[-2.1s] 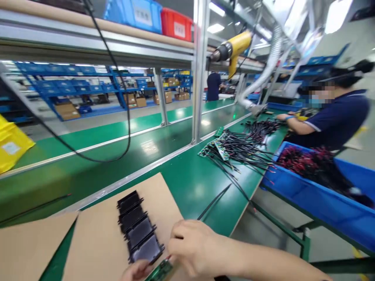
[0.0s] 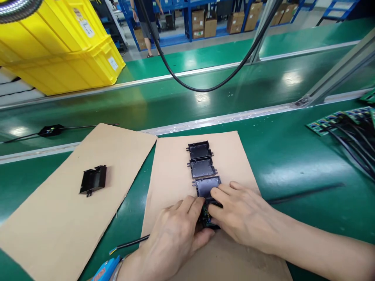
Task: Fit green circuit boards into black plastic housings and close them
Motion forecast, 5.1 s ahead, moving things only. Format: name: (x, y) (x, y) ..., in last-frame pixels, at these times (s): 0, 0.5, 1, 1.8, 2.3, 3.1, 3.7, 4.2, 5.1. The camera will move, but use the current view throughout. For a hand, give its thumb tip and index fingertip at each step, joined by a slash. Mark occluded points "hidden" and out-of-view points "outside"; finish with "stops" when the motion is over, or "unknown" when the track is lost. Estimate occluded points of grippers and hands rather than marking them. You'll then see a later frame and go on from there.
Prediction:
green circuit board with cables: (208, 213) (205, 215) (207, 217) (210, 210) (210, 210) (221, 213) (217, 207) stops
black plastic housing: (211, 216) (209, 218) (209, 218) (211, 215) (214, 215) (221, 216) (219, 212) (219, 213) (219, 215)
left hand: (206, 229)/(205, 204) (204, 235)/(203, 204) (192, 219)/(198, 225) (187, 222)/(200, 210) (186, 218)/(202, 208) (209, 234)/(218, 224) (212, 227)/(227, 221) (205, 228)/(221, 223) (224, 234)/(225, 230)
right hand: (215, 214)/(218, 216) (215, 214)/(211, 214) (215, 216)/(212, 215) (207, 211)/(212, 204) (210, 213)/(214, 207) (231, 218)/(223, 210) (239, 210)/(248, 223) (230, 207)/(246, 221) (252, 225)/(246, 229)

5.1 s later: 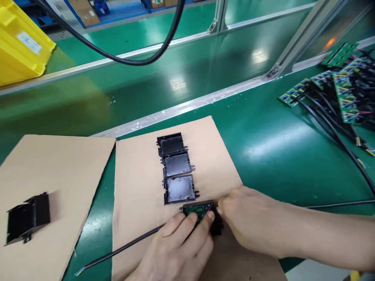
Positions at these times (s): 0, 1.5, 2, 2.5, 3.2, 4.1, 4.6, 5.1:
green circuit board with cables: (199, 214) (183, 253) (177, 265) hidden (140, 75) hidden hidden hidden
black plastic housing: (202, 219) (187, 259) (179, 269) hidden (140, 77) hidden hidden hidden
black plastic housing: (180, 190) (180, 190) (180, 190) (180, 190) (180, 190) (180, 194) (181, 218) (181, 218)
left hand: (207, 244)/(210, 234) (188, 240)/(207, 224) (192, 246)/(205, 218) (174, 244)/(184, 234) (109, 107)/(114, 110) (181, 180)/(178, 152) (253, 240)/(225, 161) unknown
right hand: (236, 220)/(231, 225) (226, 211)/(217, 217) (227, 212)/(214, 212) (230, 219)/(215, 209) (194, 77)/(193, 83) unknown

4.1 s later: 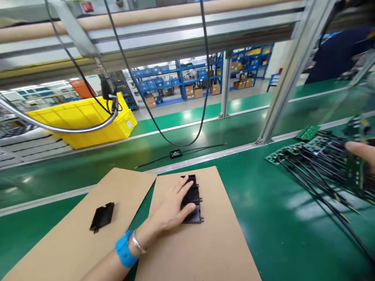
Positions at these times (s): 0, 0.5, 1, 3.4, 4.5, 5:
black plastic housing: (192, 214) (192, 231) stops
black plastic housing: (191, 195) (187, 204) stops
green circuit board with cables: hidden (234, 187) (224, 186) hidden (219, 233) (203, 217)
green circuit board with cables: hidden (246, 186) (218, 203) hidden (219, 257) (220, 250)
green circuit board with cables: hidden (267, 187) (223, 224) hidden (222, 268) (222, 268)
green circuit board with cables: hidden (288, 187) (229, 250) hidden hidden outside
left hand: (194, 202)/(194, 184) (223, 222)/(213, 184) (222, 210)/(210, 207) unknown

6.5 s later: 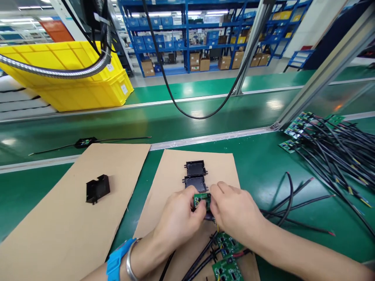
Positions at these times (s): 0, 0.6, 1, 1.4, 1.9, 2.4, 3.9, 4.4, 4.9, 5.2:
black plastic housing: (204, 212) (202, 208) (199, 206) (200, 204) (201, 204) (201, 207) (203, 202) stops
left hand: (202, 201)/(199, 208) (196, 218)/(201, 199) (199, 221)/(198, 198) (190, 219)/(192, 200) (183, 206)/(187, 212) (175, 211)/(180, 210) (197, 215)/(207, 210) (198, 221)/(206, 217) (195, 220)/(207, 211) (198, 218)/(204, 212)
right hand: (216, 199)/(215, 202) (209, 210)/(201, 206) (209, 205)/(203, 203) (207, 202)/(203, 205) (207, 203)/(205, 205) (198, 203)/(204, 204) (224, 202)/(217, 209) (222, 204)/(219, 209) (217, 207)/(210, 194) (213, 207)/(204, 196)

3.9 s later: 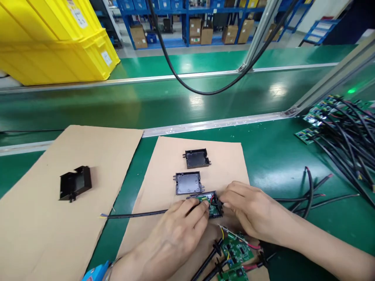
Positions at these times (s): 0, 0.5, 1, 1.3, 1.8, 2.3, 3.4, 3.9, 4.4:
black plastic housing: (207, 206) (207, 205) (208, 206) (204, 205) (203, 205) (209, 214) (148, 105) stops
black plastic housing: (188, 183) (188, 183) (188, 183) (188, 183) (188, 183) (188, 183) (189, 177) (197, 205) (197, 205)
green circuit board with cables: (206, 205) (206, 200) (208, 205) (204, 203) (202, 202) (208, 213) (148, 104) stops
green circuit board with cables: (233, 234) (233, 234) (233, 234) (233, 234) (233, 234) (233, 234) (233, 234) (216, 221) (195, 195)
left hand: (199, 221)/(209, 212) (198, 225)/(208, 219) (196, 225)/(210, 213) (199, 223)/(206, 214) (200, 228)/(214, 213) (191, 231)/(211, 209) (189, 179)/(187, 154) (223, 239)/(215, 226) (196, 207)/(195, 210)
right hand: (232, 205)/(222, 211) (228, 205)/(224, 210) (223, 210)/(213, 193) (218, 209)/(207, 196) (230, 208)/(219, 201) (231, 202)/(222, 199) (240, 177)/(238, 181) (238, 230)/(246, 239) (207, 211)/(196, 203)

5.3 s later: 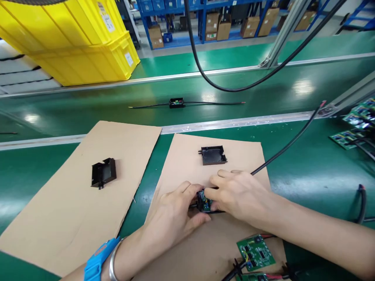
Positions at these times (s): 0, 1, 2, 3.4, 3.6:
black plastic housing: (208, 202) (211, 203) (215, 200) (213, 199) (213, 196)
green circuit board with cables: (204, 201) (206, 201) (214, 197) (211, 197) (211, 193)
left hand: (206, 215)/(203, 191) (184, 208)/(192, 212) (209, 216)/(222, 206) (203, 217)/(222, 202) (206, 213)/(222, 198)
right hand: (213, 201)/(213, 198) (213, 202)/(215, 199) (224, 214)/(217, 193) (241, 201)/(236, 210) (232, 202)/(232, 207)

